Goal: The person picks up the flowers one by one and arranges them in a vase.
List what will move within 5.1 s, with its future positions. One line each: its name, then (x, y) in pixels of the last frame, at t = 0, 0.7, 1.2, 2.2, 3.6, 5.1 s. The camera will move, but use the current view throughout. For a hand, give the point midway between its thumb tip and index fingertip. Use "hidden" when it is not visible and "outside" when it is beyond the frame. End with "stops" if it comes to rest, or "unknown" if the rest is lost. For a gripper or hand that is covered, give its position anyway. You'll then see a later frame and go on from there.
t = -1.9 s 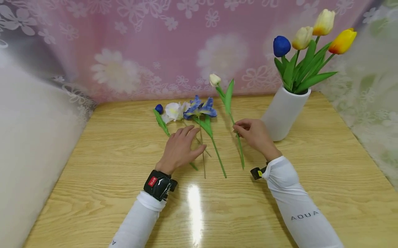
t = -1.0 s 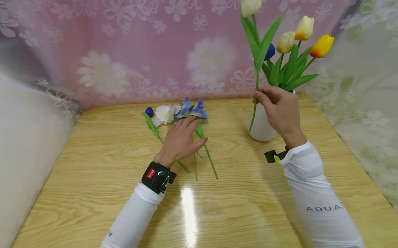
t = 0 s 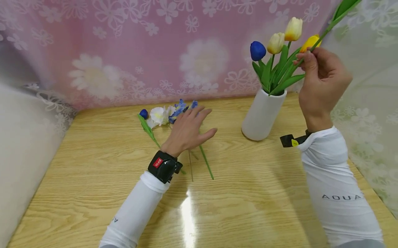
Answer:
white tulip: (330, 28) (326, 35) (317, 45) (291, 67) stops
blue iris: (185, 114) (185, 114) (185, 114) (185, 114) (185, 114) (191, 96)
left hand: (216, 119) (224, 120) (223, 122) (201, 131) (178, 143) (180, 140)
right hand: (306, 51) (304, 60) (295, 73) (248, 114) (191, 143) (200, 128)

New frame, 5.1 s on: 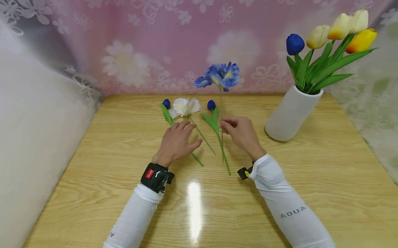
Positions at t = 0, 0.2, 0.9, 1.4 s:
blue iris: (220, 88) (229, 78) (299, 39) (370, 23)
left hand: (201, 133) (205, 131) (219, 123) (227, 119)
right hand: (223, 122) (230, 115) (276, 87) (313, 69)

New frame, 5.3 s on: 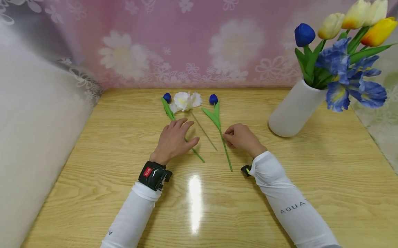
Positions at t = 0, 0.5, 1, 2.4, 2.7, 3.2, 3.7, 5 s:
blue tulip: (220, 127) (220, 127) (223, 125) (361, 26) outside outside outside (352, 74)
left hand: (198, 131) (194, 129) (196, 129) (211, 125) (212, 125) (214, 125) (215, 126) (206, 131)
right hand: (226, 138) (226, 138) (229, 134) (337, 55) (368, 39) (380, 35) (369, 46) (290, 112)

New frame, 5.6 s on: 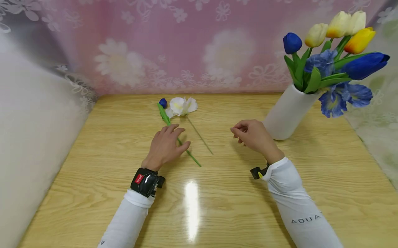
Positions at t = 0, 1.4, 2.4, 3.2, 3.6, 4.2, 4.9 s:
white iris: (185, 114) (185, 114) (215, 75) (317, 5) outside outside (331, 57)
left hand: (190, 136) (178, 141) (187, 138) (196, 134) (199, 134) (204, 134) (203, 136)
right hand: (234, 132) (198, 131) (224, 103) (293, 55) (320, 45) (338, 48) (331, 69)

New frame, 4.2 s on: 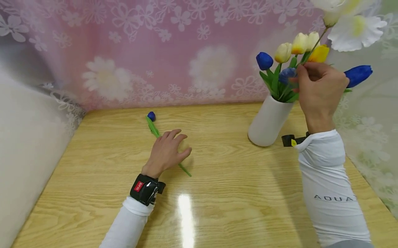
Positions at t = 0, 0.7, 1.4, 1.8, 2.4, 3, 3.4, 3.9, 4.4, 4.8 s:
white iris: (333, 24) (297, 70) (284, 74) stops
blue tulip: (158, 136) (158, 136) (158, 136) (158, 136) (158, 136) (158, 136) (158, 136) (156, 139) (165, 115) (181, 100)
left hand: (191, 143) (191, 144) (185, 147) (179, 147) (167, 150) (159, 155) (158, 156) (157, 157) (164, 151) (172, 146)
right hand: (302, 63) (298, 81) (265, 108) (237, 120) (203, 136) (177, 151) (171, 154) (172, 153) (181, 138) (195, 126)

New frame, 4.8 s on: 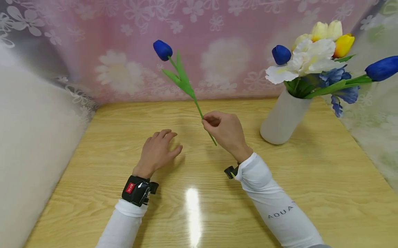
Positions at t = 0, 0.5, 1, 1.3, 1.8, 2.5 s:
blue tulip: (192, 94) (241, 72) (322, 51) (363, 37) (352, 33) (332, 51)
left hand: (182, 141) (192, 140) (199, 139) stops
right hand: (205, 121) (244, 102) (304, 77) (328, 67) (332, 65) (323, 85)

